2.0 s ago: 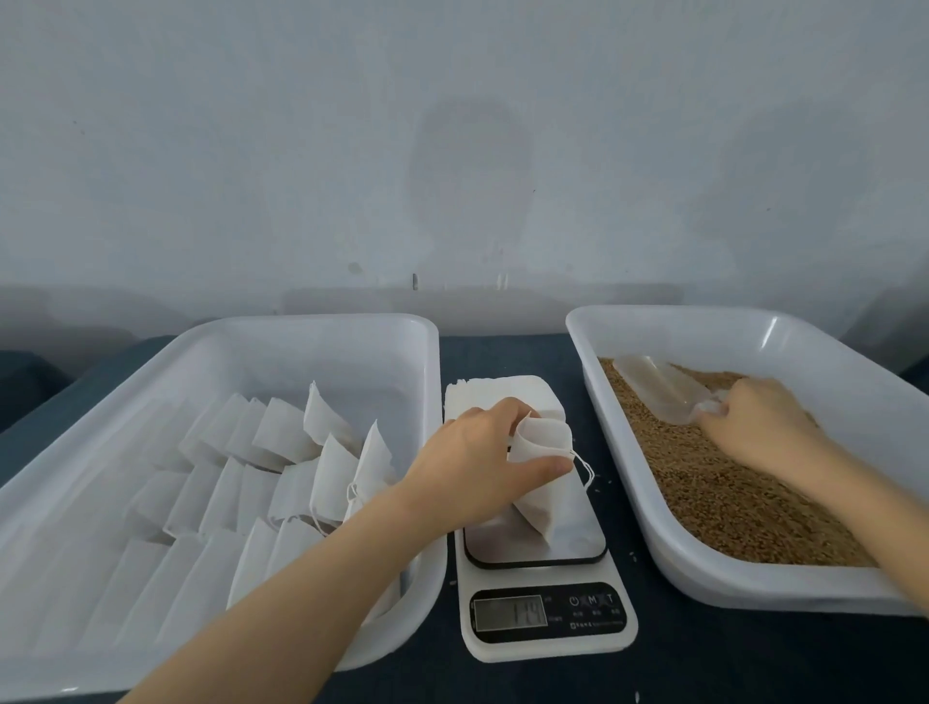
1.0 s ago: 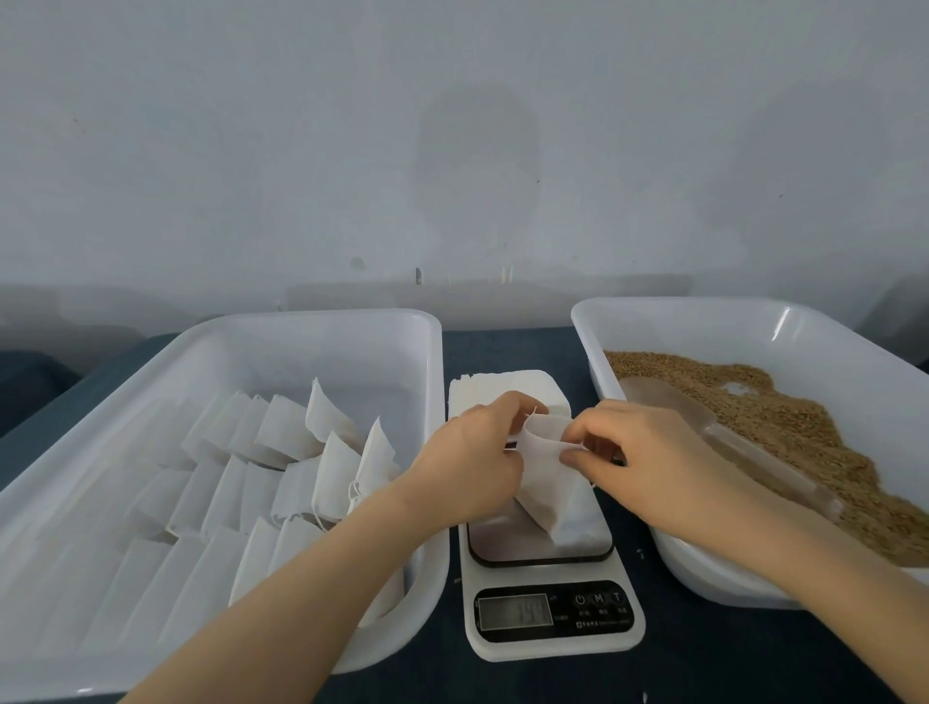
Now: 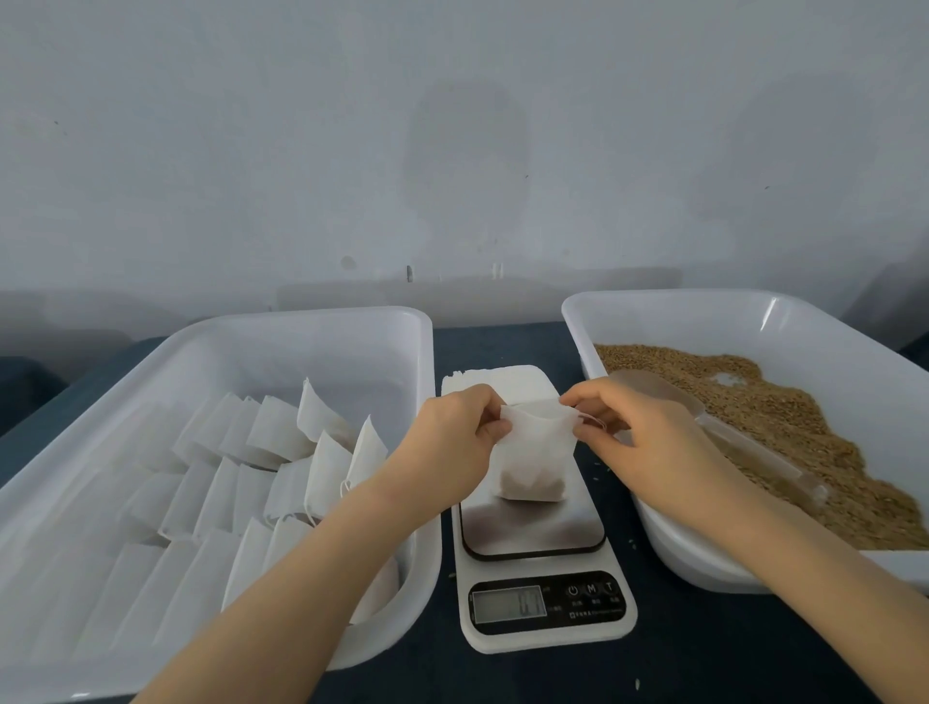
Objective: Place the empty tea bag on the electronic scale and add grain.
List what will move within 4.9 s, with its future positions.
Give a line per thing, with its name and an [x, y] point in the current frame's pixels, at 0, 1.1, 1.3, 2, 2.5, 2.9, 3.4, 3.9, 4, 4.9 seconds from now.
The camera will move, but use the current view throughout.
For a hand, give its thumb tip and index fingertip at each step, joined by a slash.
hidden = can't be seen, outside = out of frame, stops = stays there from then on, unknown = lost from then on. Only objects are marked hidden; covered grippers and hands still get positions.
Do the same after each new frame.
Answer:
clear plastic scoop: [703, 421] [686, 413] [704, 401] [671, 396] [712, 406] [737, 378] [693, 384] [669, 372] [665, 370] [690, 392]
right hand: [574, 425]/[557, 400] [707, 441]/[740, 457] [715, 407]/[756, 423] [675, 419]/[695, 414] [737, 436]/[762, 436] [810, 408]/[804, 401] [792, 375]/[765, 345] [771, 361]/[730, 312] [765, 355]/[726, 308] [784, 381]/[752, 343]

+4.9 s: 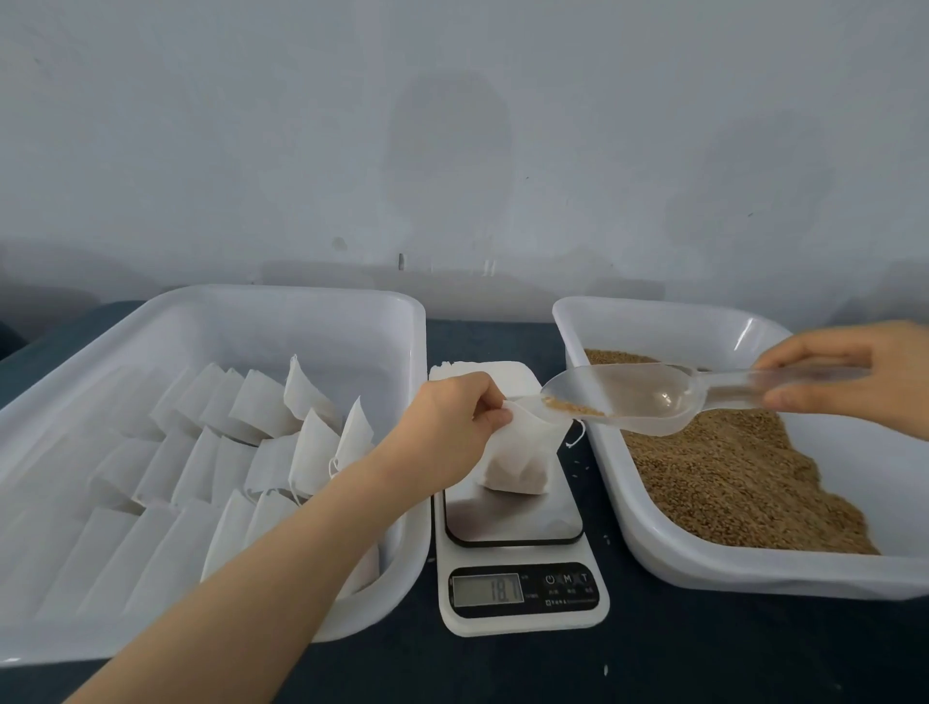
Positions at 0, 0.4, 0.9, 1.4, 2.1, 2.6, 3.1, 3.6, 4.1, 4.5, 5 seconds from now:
clear plastic scoop: [682, 395] [709, 390] [688, 415] [693, 424] stops
white drawstring tea bag: [523, 449] [523, 446] [525, 446] [527, 445] [517, 421] [525, 439] [522, 441] [522, 440] [522, 438] [523, 447] [524, 448]
left hand: [501, 400]/[498, 408] [502, 399]/[497, 408] [502, 400]/[498, 409] [501, 397]/[496, 406] [482, 374]/[478, 384] [481, 413]/[499, 397] [482, 411]/[499, 398] [484, 410]/[502, 395] [527, 446]/[511, 369] [518, 435]/[511, 428] [510, 426]/[490, 431]
right hand: [770, 390]/[739, 355] [760, 403]/[764, 396] [729, 432]/[740, 427] [631, 401]/[622, 367] [542, 401]/[548, 411] [542, 416]/[544, 416] [542, 414]/[542, 415] [542, 413]/[540, 409] [529, 430]/[533, 400] [523, 432]/[529, 429] [539, 421]/[531, 423]

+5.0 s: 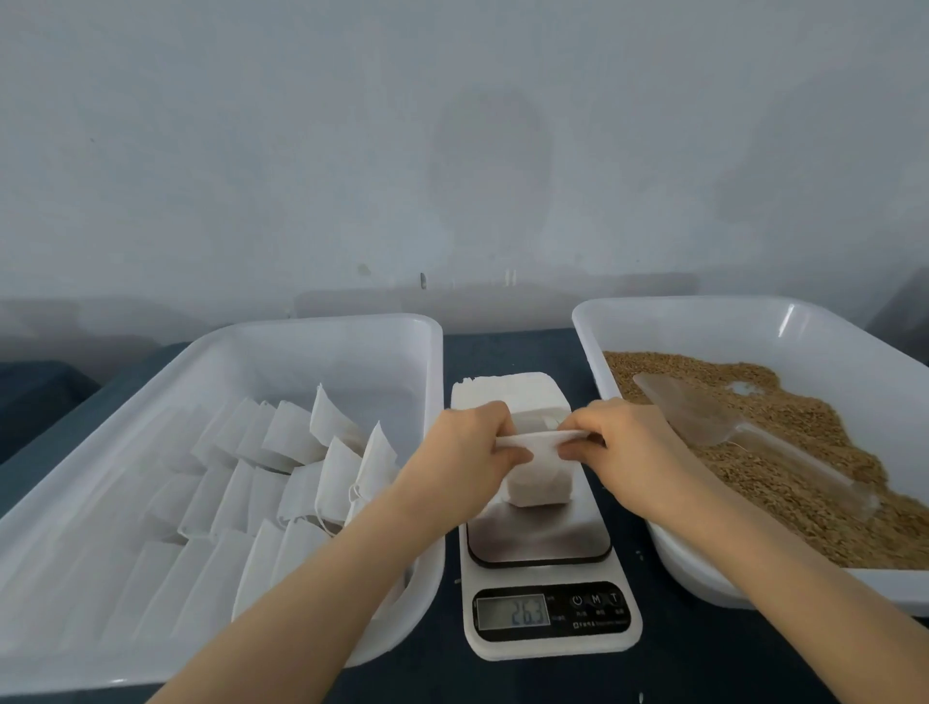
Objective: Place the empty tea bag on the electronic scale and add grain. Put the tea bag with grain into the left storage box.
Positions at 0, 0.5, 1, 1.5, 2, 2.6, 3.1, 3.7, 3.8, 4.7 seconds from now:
white drawstring tea bag: [540, 464] [538, 457] [376, 382] [353, 416] stops
white drawstring tea bag: hidden hidden hidden hidden [537, 390] [531, 389] [521, 361] [567, 446] [567, 457] [557, 378]
left hand: [526, 442]/[503, 449] [519, 423]/[495, 455] [350, 367]/[365, 372] [325, 409]/[316, 386] [535, 406]/[527, 347] [494, 390]/[498, 402] [521, 353]/[523, 350] [522, 355]/[547, 385] [531, 381]/[545, 399] [546, 396]/[538, 408]
right hand: [556, 435]/[550, 437] [562, 412]/[550, 420] [593, 384]/[578, 399] [587, 385]/[575, 401] [582, 393]/[574, 415] [567, 407]/[560, 427] [582, 379]/[567, 388] [576, 383]/[567, 407] [568, 391]/[564, 418] [538, 406]/[539, 419]

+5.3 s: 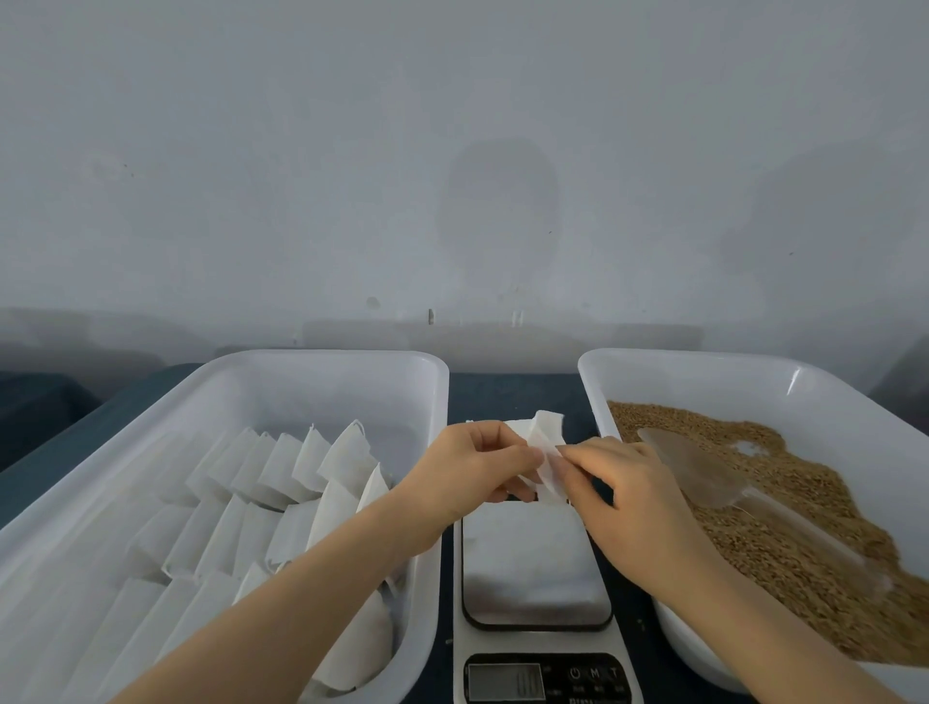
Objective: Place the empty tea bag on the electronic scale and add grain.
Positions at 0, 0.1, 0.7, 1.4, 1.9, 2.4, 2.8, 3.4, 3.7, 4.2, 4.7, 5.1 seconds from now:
clear plastic scoop: [734, 491] [734, 491] [734, 491] [734, 491] [734, 491] [734, 491] [734, 491] [708, 483] [759, 454] [719, 477] [689, 484] [681, 462]
white drawstring tea bag: [546, 451] [548, 449] [536, 444] [539, 438] [540, 481] [534, 491] [538, 498] [544, 507] [542, 509] stops
left hand: [541, 454]/[535, 467] [534, 458]/[528, 471] [517, 429]/[517, 412] [517, 411]/[502, 408] [567, 501]/[557, 443] [570, 503]/[564, 433] [565, 510]/[554, 455] [570, 518]/[564, 455] [569, 520]/[560, 457] [569, 521]/[562, 461] [570, 530]/[564, 460] [573, 538]/[564, 466]
right hand: [552, 461]/[546, 470] [573, 454]/[560, 447] [588, 459]/[564, 471] [583, 444]/[575, 453] [553, 472]/[545, 487] [568, 448]/[537, 481] [719, 420]/[724, 437] [701, 483]/[746, 493] [754, 469]/[785, 463] [713, 486]/[739, 514] [680, 490]/[700, 509] [667, 487]/[692, 482]

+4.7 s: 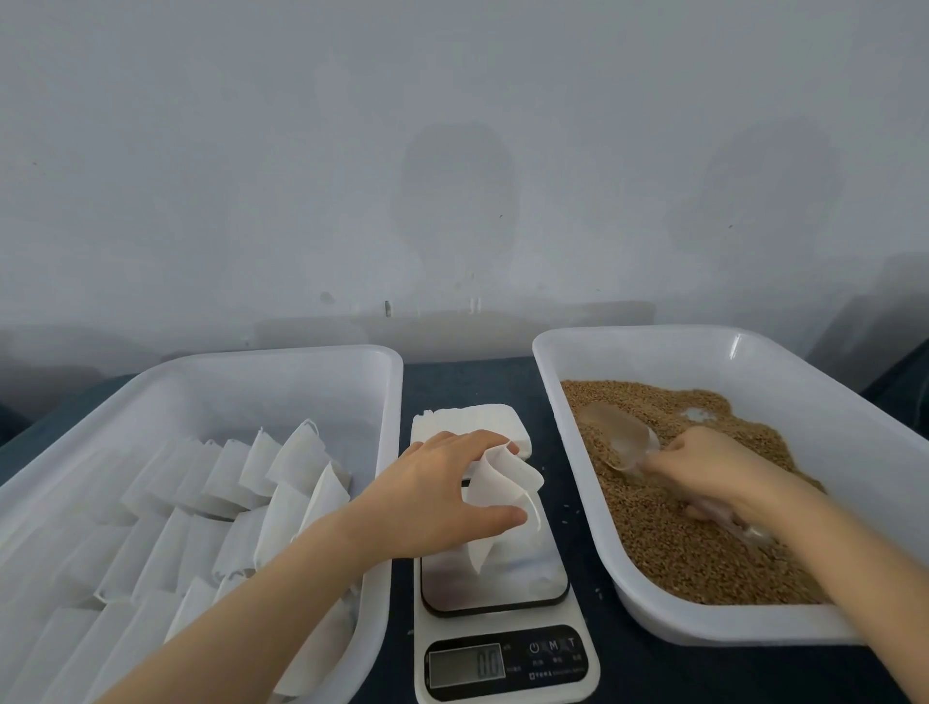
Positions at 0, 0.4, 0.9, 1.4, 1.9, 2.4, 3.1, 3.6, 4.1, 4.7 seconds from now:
clear plastic scoop: [639, 453] [629, 433] [635, 405] [606, 400] [597, 423] [586, 433] [584, 432] [550, 415] [497, 405] [499, 392]
white drawstring tea bag: [498, 495] [498, 497] [491, 488] [484, 478] [482, 482] [472, 493] [475, 502] [482, 503] [493, 495] [495, 499]
left hand: [522, 509]/[516, 441] [525, 517]/[516, 446] [512, 492]/[506, 430] [508, 479]/[496, 423] [512, 477]/[497, 423] [516, 481]/[506, 438] [531, 495]/[513, 429] [537, 491]/[514, 415] [530, 488]/[506, 400] [521, 493]/[499, 432]
right hand: [631, 460]/[651, 476] [618, 458]/[642, 451] [642, 417]/[656, 413] [649, 406]/[633, 379] [642, 421]/[620, 400] [630, 424]/[610, 405] [631, 414]/[611, 399] [623, 378]/[604, 373] [590, 369]/[580, 359] [612, 339]/[593, 322]

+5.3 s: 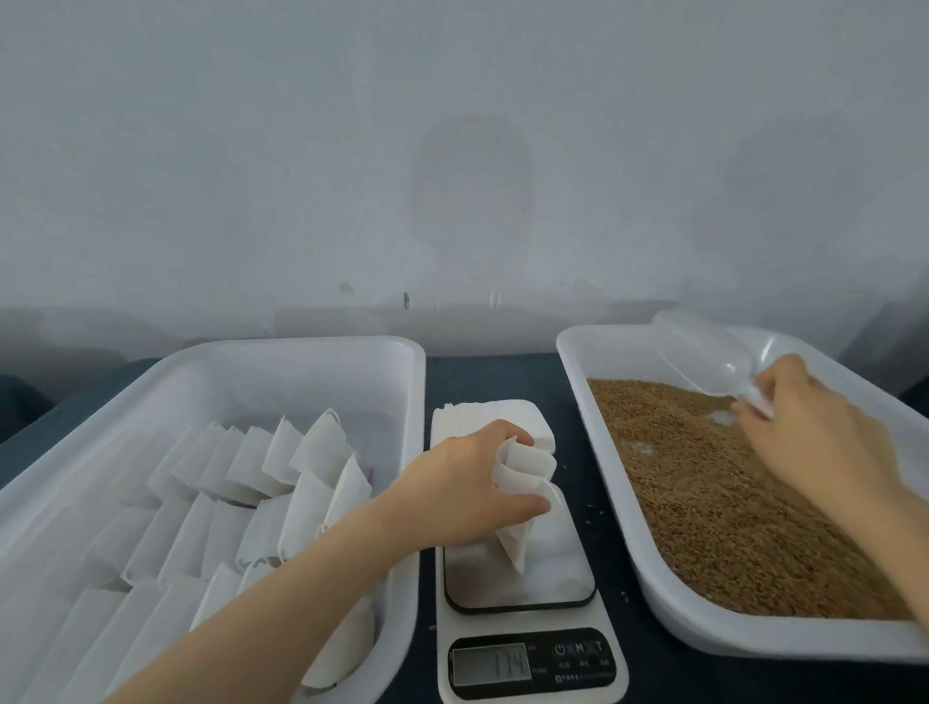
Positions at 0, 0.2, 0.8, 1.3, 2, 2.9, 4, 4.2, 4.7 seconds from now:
clear plastic scoop: [729, 370] [700, 421] [656, 447] [661, 452] [669, 431] [698, 404] [623, 405] [619, 402] [611, 398]
left hand: [548, 494]/[533, 434] [546, 494]/[533, 436] [547, 495]/[533, 434] [544, 494]/[532, 436] [546, 493]/[531, 436] [550, 491]/[531, 441] [554, 483]/[525, 450] [553, 481]/[527, 447] [555, 479]/[522, 454]
right hand: [734, 405]/[762, 400] [704, 439]/[727, 435] [673, 453]/[676, 438] [669, 459]/[683, 456] [669, 439]/[694, 455] [715, 421]/[719, 397] [645, 403]/[628, 372] [641, 397]/[624, 371] [633, 390]/[615, 364]

